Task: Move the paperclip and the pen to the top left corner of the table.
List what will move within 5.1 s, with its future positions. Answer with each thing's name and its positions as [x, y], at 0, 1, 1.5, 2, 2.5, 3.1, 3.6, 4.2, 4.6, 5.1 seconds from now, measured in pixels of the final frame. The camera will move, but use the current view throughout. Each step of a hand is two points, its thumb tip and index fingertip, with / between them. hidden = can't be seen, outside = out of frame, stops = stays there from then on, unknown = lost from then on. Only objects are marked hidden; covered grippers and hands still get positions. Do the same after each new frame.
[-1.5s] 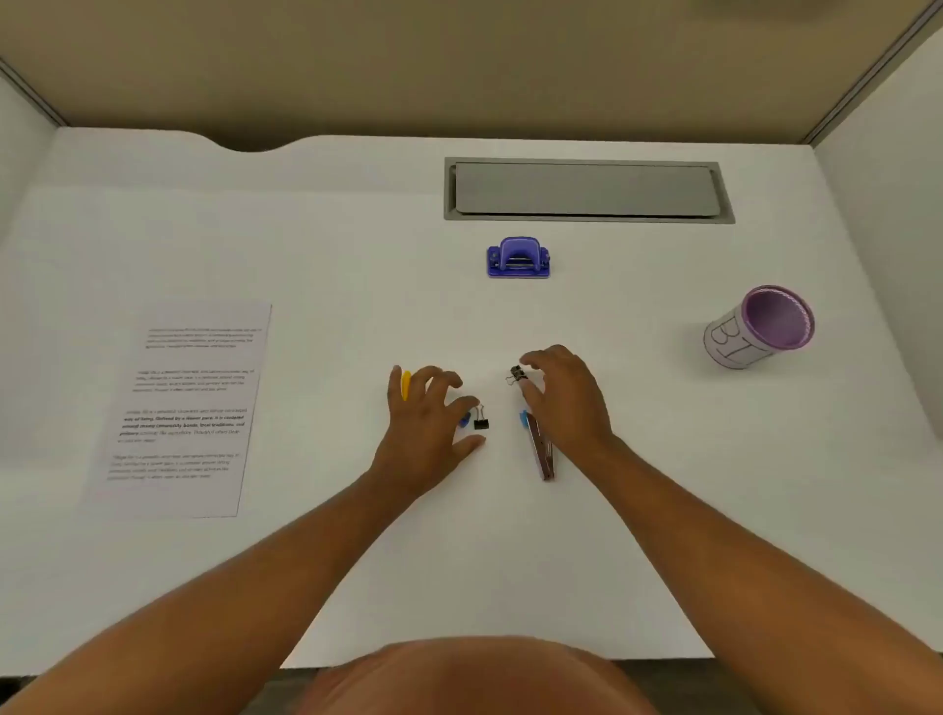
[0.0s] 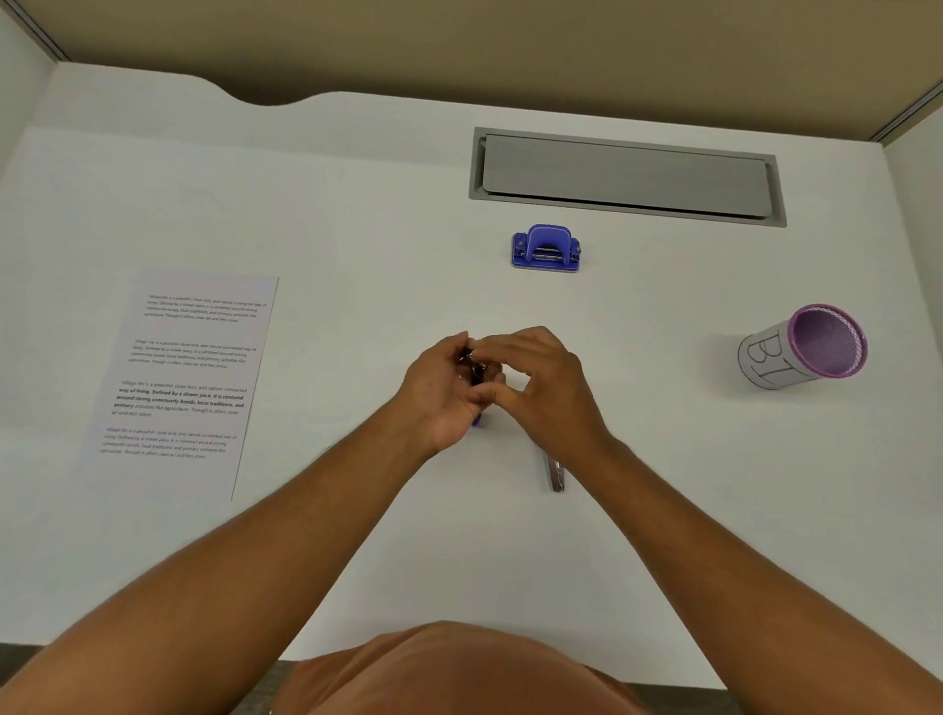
black binder clip: [467, 358] [283, 362] [88, 221] hidden hidden [109, 136] stops
black binder clip: [477, 373] [288, 375] [83, 226] hidden hidden hidden [123, 136] stops
small blue pencil sharpener: hidden [394, 363] [191, 211] [156, 136] stops
pen with yellow cap: [396, 423] [396, 423] [396, 423] [396, 423] [396, 423] [396, 423] [396, 423] [396, 423] [409, 416] [396, 400]
silver and light blue stapler: [554, 469] [554, 469] [554, 469] [554, 469] [554, 469] [554, 469] [554, 469] [551, 453] [549, 443] [509, 415]
left hand: [471, 342]/[479, 351] [280, 350]/[306, 332] [81, 198]/[102, 193] [70, 130]/[77, 101] [116, 128]/[122, 101] [75, 128]/[88, 107] [308, 332]/[298, 267] [445, 445]/[423, 388] [424, 421]/[403, 427] [401, 412]/[400, 422]
right hand: [480, 385]/[477, 351] [396, 379]/[389, 354] [188, 225]/[188, 202] [150, 142]/[153, 125] [145, 137]/[150, 107] [146, 159]/[175, 121] [327, 348]/[359, 295] [482, 448]/[516, 405] [520, 450]/[567, 418] [497, 418]/[510, 408]

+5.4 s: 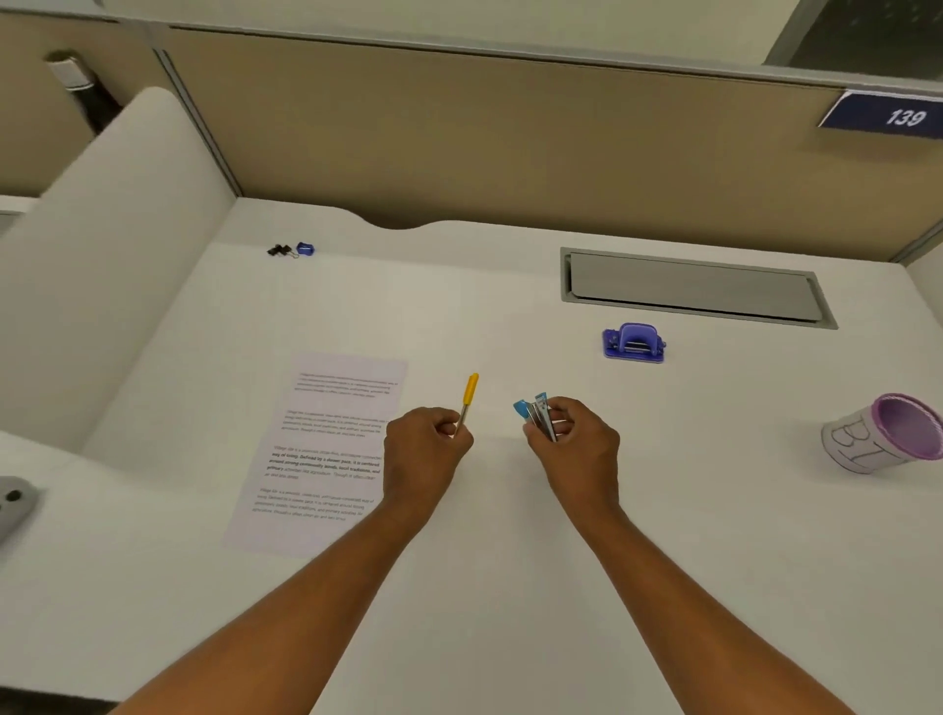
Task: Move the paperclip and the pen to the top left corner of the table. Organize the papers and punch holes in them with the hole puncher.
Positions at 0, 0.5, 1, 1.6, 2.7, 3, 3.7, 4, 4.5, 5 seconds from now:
pen with yellow cap: [463, 414] [294, 308] [257, 269] stops
silver and light blue stapler: [541, 419] [361, 302] [332, 251] [324, 244] [328, 254] stops
left hand: [461, 429]/[454, 417] [297, 317]/[292, 313] [257, 284]/[262, 291] [260, 263]/[257, 262] [338, 442]/[333, 418] [312, 453]/[293, 419] [315, 478]/[293, 435] stops
right hand: [526, 424]/[543, 410] [360, 316]/[365, 300] [334, 260]/[338, 257] [311, 250]/[336, 235] [387, 433]/[399, 407] [374, 407]/[385, 385] [369, 384]/[399, 351] [376, 374]/[392, 357] [361, 373]/[377, 357] [356, 437]/[361, 421]

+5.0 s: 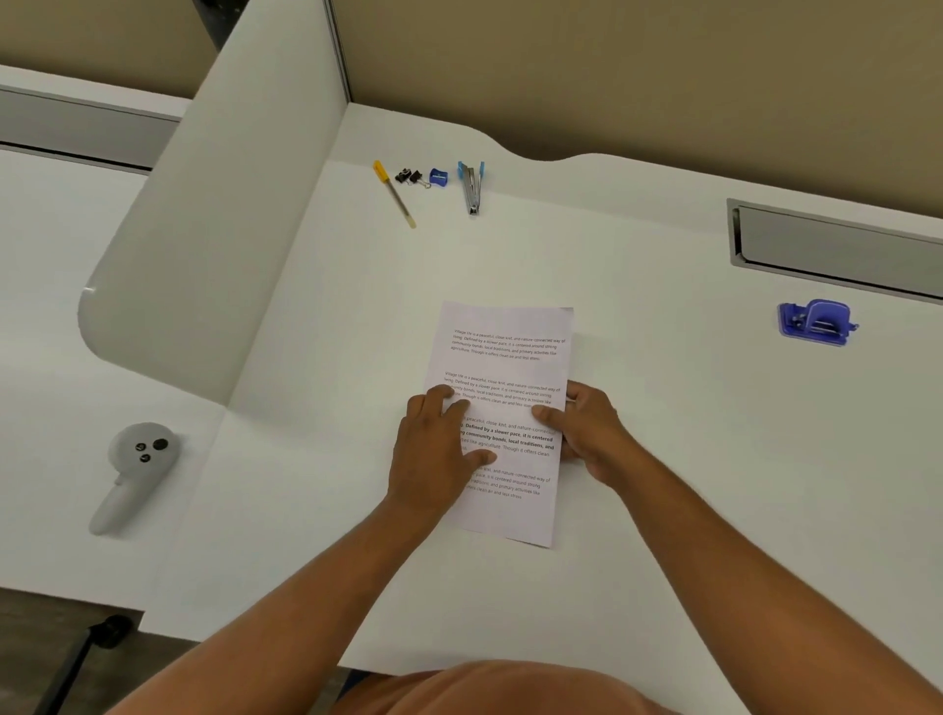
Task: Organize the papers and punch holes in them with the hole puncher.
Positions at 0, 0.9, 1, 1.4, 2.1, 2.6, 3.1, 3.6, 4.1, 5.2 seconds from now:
stack of printed papers: [498, 419] [591, 426] [617, 429] [720, 452] [815, 454] [827, 442] [810, 421] [824, 416] [818, 416] [814, 405]
left hand: [494, 450]/[462, 401] [530, 394]/[531, 375] [554, 398]/[552, 379] [663, 439]/[648, 419] [772, 471]/[764, 446] [760, 413]/[754, 406] [746, 403]/[752, 396] [760, 404]/[758, 408] [868, 456]/[812, 424] [857, 445]/[803, 417]
right hand: [533, 411]/[533, 393] [653, 433]/[640, 419] [695, 454]/[673, 441] [873, 535]/[818, 503] [921, 522]/[908, 497] outside/[933, 449] [925, 441]/[924, 425] [933, 438]/[929, 427] [929, 436]/[927, 424] [847, 323]/[822, 294]

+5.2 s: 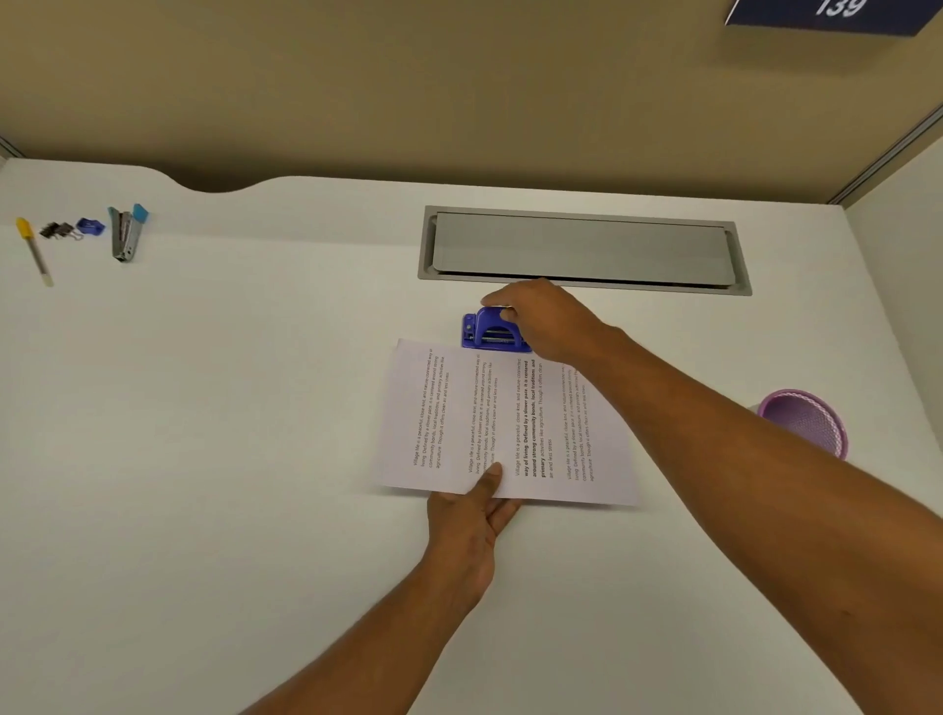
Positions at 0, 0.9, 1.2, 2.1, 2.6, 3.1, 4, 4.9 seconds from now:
stack of printed papers: [504, 422] [507, 413] [509, 407] [511, 398] stops
left hand: [504, 469]/[472, 439] [509, 458]/[478, 427] [513, 451]/[484, 423] [516, 440]/[484, 417] [517, 436]/[487, 412] [513, 423]/[490, 410] [507, 448]/[488, 422] [507, 448]/[489, 422]

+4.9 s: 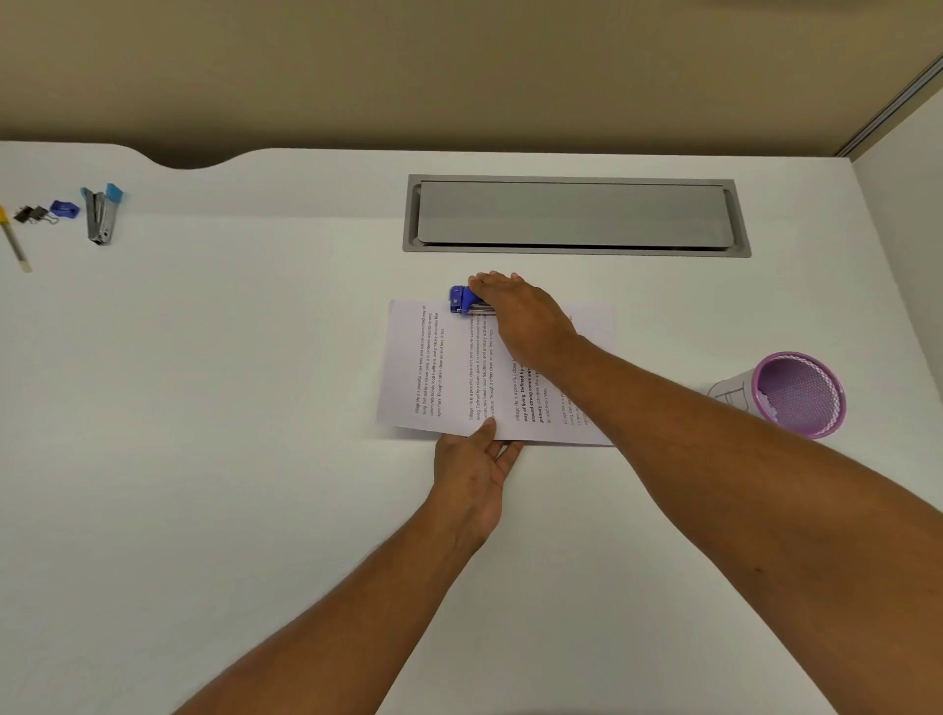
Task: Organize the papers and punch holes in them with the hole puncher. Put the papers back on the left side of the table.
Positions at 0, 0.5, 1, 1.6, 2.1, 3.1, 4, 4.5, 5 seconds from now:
stack of printed papers: [500, 370] [501, 372] [501, 381] [499, 436] [472, 492] [353, 477] [358, 495] [326, 478] [327, 449]
left hand: [497, 421]/[478, 396] [497, 424]/[478, 396] [497, 437]/[481, 408] [491, 496]/[474, 460] [443, 552]/[442, 512] [261, 477]/[271, 462] [255, 389]/[246, 355] [235, 419]/[243, 421] [199, 409]/[204, 403]
right hand: [499, 309]/[479, 270] [501, 320]/[476, 271] [503, 322]/[475, 268] [504, 306]/[483, 259] [507, 403]/[502, 393] [411, 467]/[425, 450] [382, 444]/[396, 422] [410, 458]/[433, 451] [460, 449]/[457, 442]

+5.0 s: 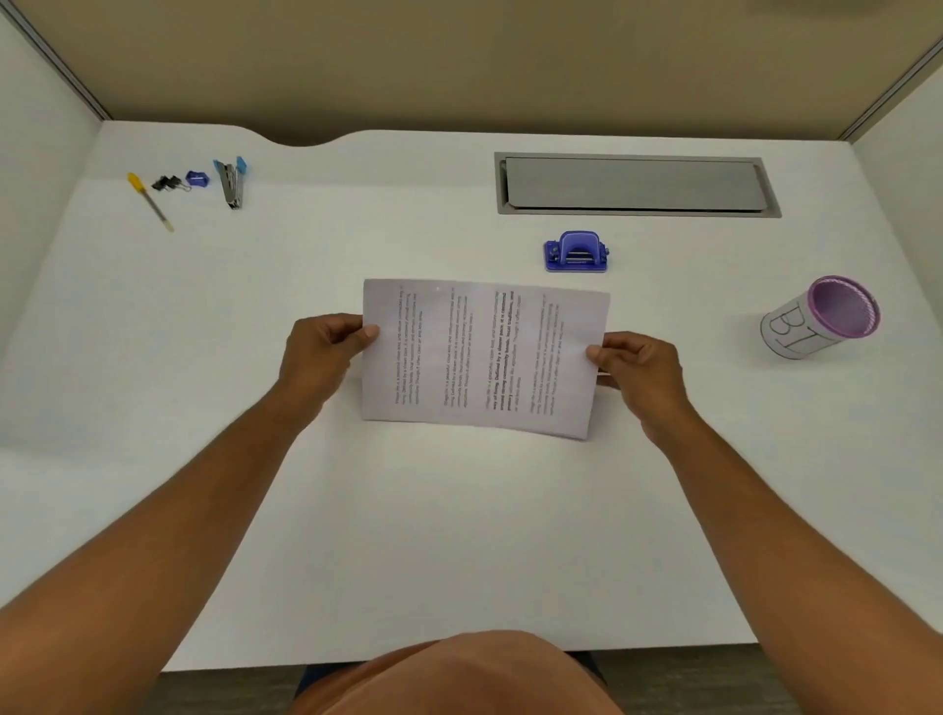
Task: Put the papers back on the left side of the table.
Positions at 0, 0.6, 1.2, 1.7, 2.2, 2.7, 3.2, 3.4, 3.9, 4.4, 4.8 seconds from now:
stack of printed papers: [482, 357] [492, 323] [490, 305] [489, 303] [490, 317] [490, 311] [463, 338] [443, 373] [444, 380] [390, 356] [307, 370]
left hand: [372, 327]/[378, 322] [351, 331]/[351, 323] [359, 331]/[359, 324] [356, 327]/[357, 325] [355, 329]/[358, 321] [344, 312]/[350, 311] [348, 250]/[363, 243] [374, 256]/[382, 265] [315, 241]/[352, 308] [317, 370]/[319, 347] [237, 371]/[229, 353]
right hand: [590, 353]/[589, 346] [632, 334]/[633, 326] [619, 340]/[620, 334] [614, 330]/[609, 322] [611, 338]/[606, 331] [618, 327]/[614, 318] [607, 330]/[597, 303] [554, 321]/[548, 288] [488, 344]/[477, 332] [442, 339]/[436, 329] [376, 359]/[375, 356]

